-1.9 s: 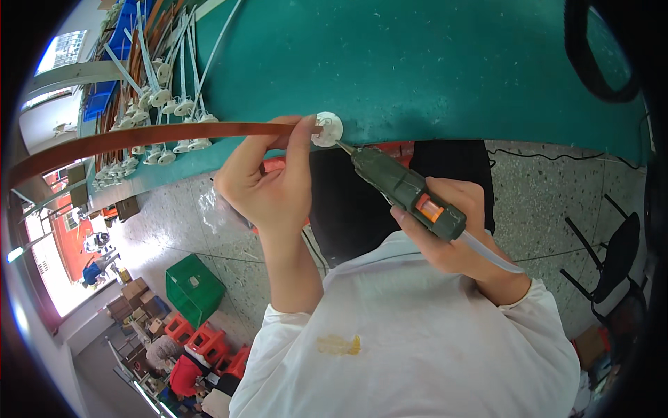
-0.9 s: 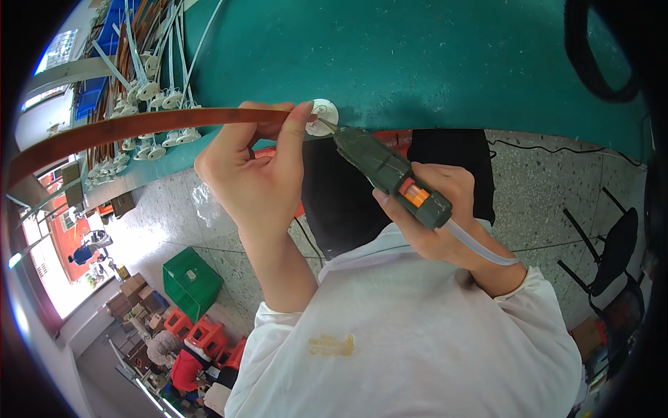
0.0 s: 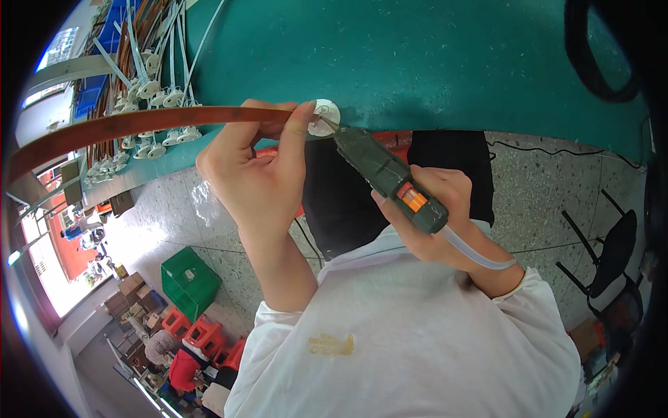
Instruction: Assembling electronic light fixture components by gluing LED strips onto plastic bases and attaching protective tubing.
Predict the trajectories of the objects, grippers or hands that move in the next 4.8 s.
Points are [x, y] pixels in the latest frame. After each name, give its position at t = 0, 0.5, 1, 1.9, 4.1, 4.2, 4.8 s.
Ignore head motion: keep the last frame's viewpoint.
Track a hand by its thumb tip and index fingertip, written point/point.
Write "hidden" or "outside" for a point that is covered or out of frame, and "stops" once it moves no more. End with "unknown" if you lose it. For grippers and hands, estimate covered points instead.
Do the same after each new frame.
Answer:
dark green hot glue gun: [385, 175] [380, 180] [480, 92] [580, 62] [377, 176] [383, 165] [378, 163]
copper-backed LED strip with white base: [188, 116] [161, 132] [101, 171] hidden hidden hidden hidden
copper-backed LED strip with white base: [199, 47] [199, 47] [199, 47] [199, 47] [172, 65] [182, 64] [175, 71]
left hand: [304, 106]/[294, 108] [303, 111]/[293, 115] [193, 89]/[187, 90] outside [268, 86]/[250, 75] stops
right hand: [384, 199]/[387, 187] [382, 202]/[391, 193] [473, 129]/[455, 121] [563, 70]/[555, 62] [380, 212]/[373, 197] [386, 194]/[382, 186] [375, 195]/[386, 186]

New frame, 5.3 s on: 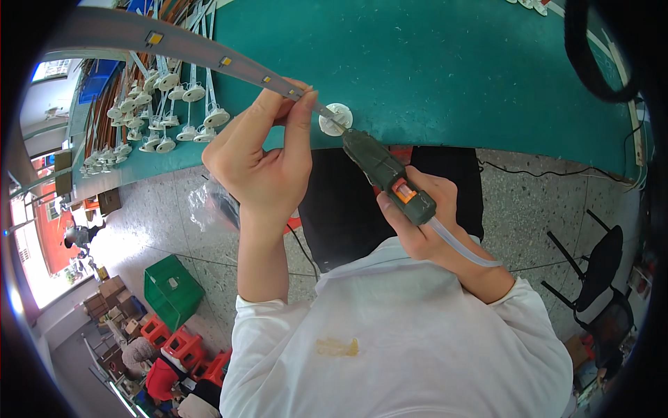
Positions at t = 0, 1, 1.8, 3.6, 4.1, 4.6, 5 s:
dark green hot glue gun: [385, 173] [378, 178] [412, 165] [408, 166] [409, 167] [405, 154] [540, 75]
copper-backed LED strip with white base: [219, 60] [218, 59] [217, 80] [276, 45] [284, 45] [214, 101] outside
right hand: [381, 201]/[391, 191] [382, 204]/[384, 198] [410, 195]/[417, 190] [409, 192]/[416, 188] [408, 194]/[415, 186] [406, 187]/[409, 173] [544, 97]/[519, 80]

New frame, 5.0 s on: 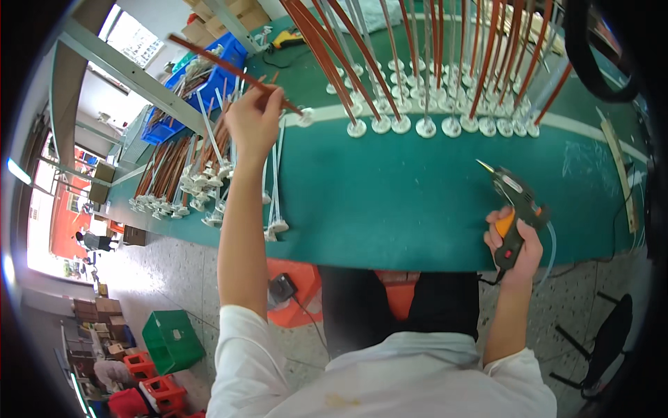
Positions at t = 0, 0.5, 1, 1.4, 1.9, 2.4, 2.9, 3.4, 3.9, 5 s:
dark green hot glue gun: [518, 204] [528, 203] [530, 200] [527, 199] [524, 196] [514, 217] [425, 279] [407, 283] [413, 281] [404, 283]
copper-backed LED strip with white base: [240, 75] [303, 47] hidden hidden hidden hidden hidden hidden hidden hidden
copper-backed LED strip with white base: [276, 172] [276, 172] [276, 172] [280, 164] [271, 143] [242, 201] [316, 186] [335, 194] [332, 186] [335, 184]
left hand: [278, 92]/[276, 92] [323, 67]/[319, 68] [287, 110]/[268, 113] [286, 178]/[274, 176] [278, 161]/[266, 166] [285, 197]/[282, 186] [373, 226]/[371, 218] stops
right hand: [518, 222]/[502, 210] [529, 221]/[516, 210] [533, 214]/[519, 206] [526, 211]/[513, 203] [518, 209]/[506, 201] [508, 234]/[498, 221] [415, 296]/[420, 292] [405, 296]/[407, 290] [408, 294]/[408, 287] [402, 296]/[408, 292]

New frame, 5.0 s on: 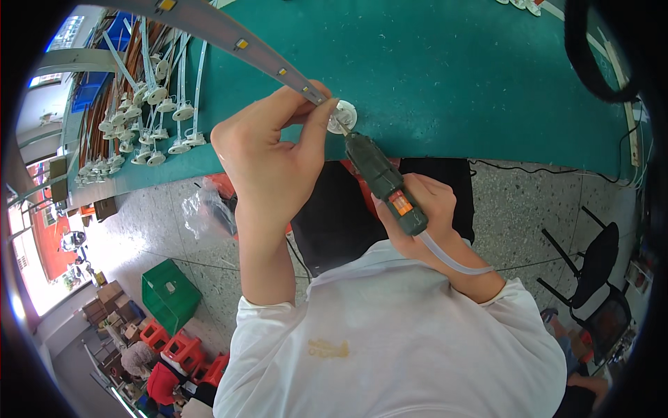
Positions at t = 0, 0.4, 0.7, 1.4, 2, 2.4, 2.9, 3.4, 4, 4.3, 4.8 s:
dark green hot glue gun: [382, 180] [384, 178] [385, 176] [387, 169] [393, 170] [390, 172] stops
copper-backed LED strip with white base: [242, 45] [245, 44] [241, 42] [210, 67] [224, 56] [231, 52] [229, 53] [230, 51] [234, 44] stops
right hand: [382, 198]/[388, 192] [381, 198]/[389, 193] [383, 197]/[391, 192] [382, 196]/[391, 191] [385, 196]/[395, 188] [385, 194]/[394, 191] [379, 195]/[388, 192] [378, 198]/[387, 195] [382, 198]/[400, 200] [378, 197]/[397, 203] [377, 200]/[394, 197]

